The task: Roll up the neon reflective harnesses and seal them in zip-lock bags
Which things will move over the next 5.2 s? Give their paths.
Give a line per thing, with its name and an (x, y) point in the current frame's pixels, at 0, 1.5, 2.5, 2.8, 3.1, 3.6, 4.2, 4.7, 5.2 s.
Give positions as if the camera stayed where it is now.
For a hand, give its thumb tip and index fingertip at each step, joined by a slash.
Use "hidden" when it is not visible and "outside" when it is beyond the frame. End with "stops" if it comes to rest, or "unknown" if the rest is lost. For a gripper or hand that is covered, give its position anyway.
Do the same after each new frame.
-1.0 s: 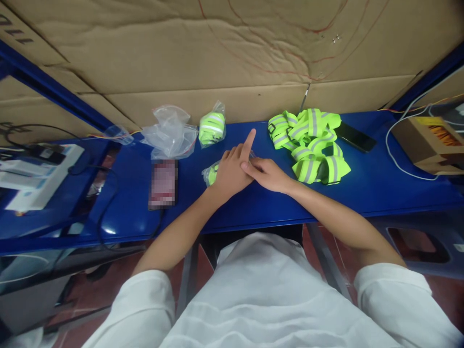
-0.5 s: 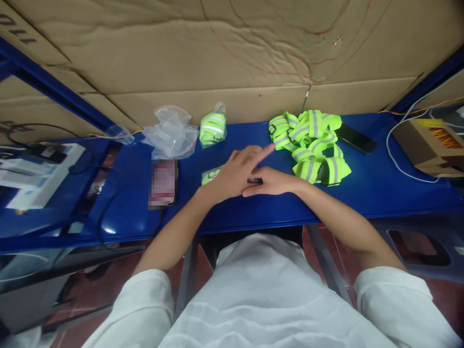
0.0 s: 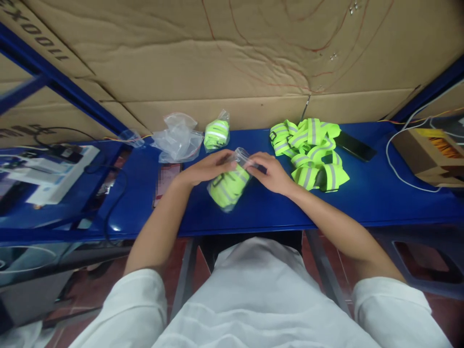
rolled neon harness in zip-lock bag: (229, 185) (242, 191) (242, 192) (243, 193) (244, 196) (247, 201) (249, 205) (249, 204) (250, 198)
left hand: (240, 165)/(243, 157) (237, 162)/(232, 154) (245, 170)/(241, 159) (246, 170)/(243, 160) (248, 172)/(245, 162) (252, 176)/(251, 167) (256, 178)/(256, 170) (256, 175)/(252, 177) (249, 169)/(249, 169)
right hand: (247, 171)/(245, 173) (256, 166)/(263, 169) (258, 168)/(266, 170) (260, 169)/(262, 171) (260, 171)/(261, 172) (258, 174)/(260, 175) (258, 178)/(258, 178) (255, 177)/(258, 178) (256, 173)/(260, 174)

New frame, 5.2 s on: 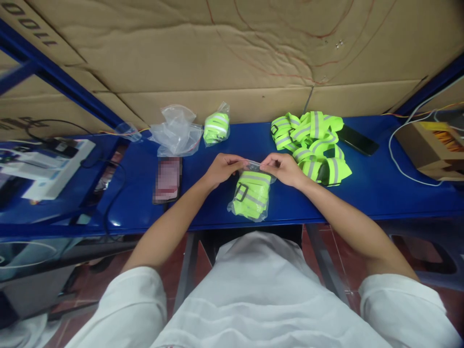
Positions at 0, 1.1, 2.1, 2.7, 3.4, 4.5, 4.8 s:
rolled neon harness in zip-lock bag: (251, 192) (250, 193) (250, 178) (240, 148) (242, 143) stops
empty clear zip-lock bag: (178, 122) (178, 122) (178, 122) (178, 122) (211, 111) (252, 152) (248, 158)
left hand: (250, 163)/(250, 164) (251, 162)/(249, 165) (244, 154)/(250, 148) (241, 138)/(228, 114) (209, 137)/(210, 135) (223, 147)/(219, 160) (230, 156)/(232, 152)
right hand: (257, 168)/(261, 169) (257, 167)/(261, 167) (269, 150)/(268, 156) (272, 147)/(268, 145) (258, 165)/(253, 166) (272, 150)/(277, 156) (266, 163)/(268, 164)

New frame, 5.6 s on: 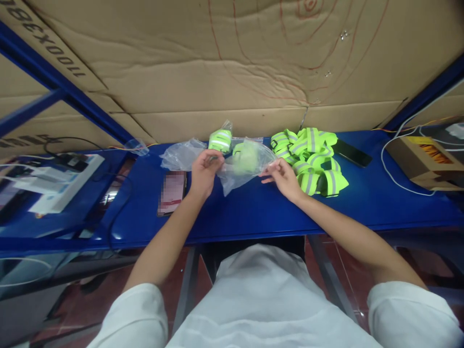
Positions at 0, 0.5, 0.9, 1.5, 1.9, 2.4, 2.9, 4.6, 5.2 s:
empty clear zip-lock bag: (244, 165) (211, 141) (203, 132) stops
neon reflective harness with black buckle: (299, 144) (297, 145) (288, 134) (282, 90) (280, 109) (253, 113) (240, 123) (282, 111) (276, 115)
left hand: (227, 160)/(223, 156) (215, 156)/(218, 155) (253, 153)/(253, 150) (275, 107)/(243, 71) (262, 99)/(271, 104) (250, 74)/(255, 93) (187, 50)/(222, 56) (270, 111)/(262, 95) (246, 84)/(234, 87)
right hand: (270, 165)/(274, 169) (272, 155)/(279, 137) (281, 119)/(283, 123) (308, 40)/(289, 68) (304, 44)/(295, 63) (280, 115)/(267, 89) (253, 180)/(237, 167) (255, 104)/(252, 116) (397, 70)/(323, 137)

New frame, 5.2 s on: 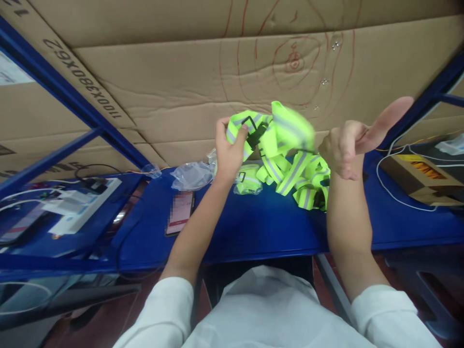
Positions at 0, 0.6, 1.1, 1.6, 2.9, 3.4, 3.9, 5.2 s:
neon reflective harness with black buckle: (272, 143) (262, 160) (264, 159) (268, 166) (288, 175) (280, 182) (282, 182) (244, 178)
left hand: (247, 122)/(237, 123) (251, 130)/(239, 120) (266, 143)/(261, 130) (257, 154)/(259, 141) (216, 125)/(217, 122) (225, 155)/(231, 150) (242, 173)/(241, 161) unknown
right hand: (362, 110)/(315, 158) (259, 163)/(257, 132) (265, 152)/(258, 124) (264, 163)/(254, 137) (318, 127)/(310, 116) (294, 160)/(295, 160) (298, 164)/(292, 159) (401, 152)/(393, 141)

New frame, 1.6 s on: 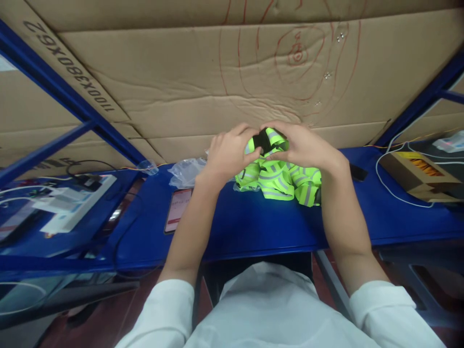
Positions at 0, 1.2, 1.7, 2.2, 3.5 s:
neon reflective harness with black buckle: (270, 162) (291, 171) (281, 179) (282, 179) (244, 175)
left hand: (259, 150)/(261, 136) (217, 119)/(217, 116) (225, 151)/(230, 146) (242, 169)/(240, 157) unknown
right hand: (266, 159)/(256, 131) (323, 121)/(315, 110) (295, 157)/(296, 156) (299, 161)/(293, 156) (403, 149)/(395, 138)

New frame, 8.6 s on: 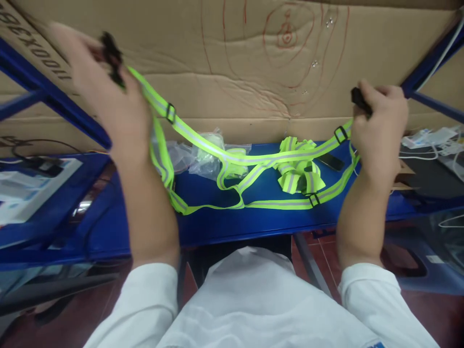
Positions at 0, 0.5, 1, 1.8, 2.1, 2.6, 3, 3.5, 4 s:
neon reflective harness with black buckle: (239, 182) (245, 182) (243, 179) (243, 179) (244, 179) (243, 170) (234, 145) (249, 147) (251, 156)
left hand: (123, 69)/(79, 25) (231, 106)/(236, 76) (234, 110)/(235, 77) (229, 111)/(223, 80) (245, 118)/(238, 84) (242, 120)/(229, 62) (235, 99)/(199, 43) (248, 108)/(250, 97) (249, 109)/(250, 115)
right hand: (359, 108)/(359, 82) (271, 105)/(264, 81) (260, 112)/(250, 82) (250, 109)/(249, 77) (243, 118)/(241, 87) (234, 135)/(229, 89) (228, 118)/(230, 102) (251, 86)/(246, 102) (253, 102)/(255, 110)

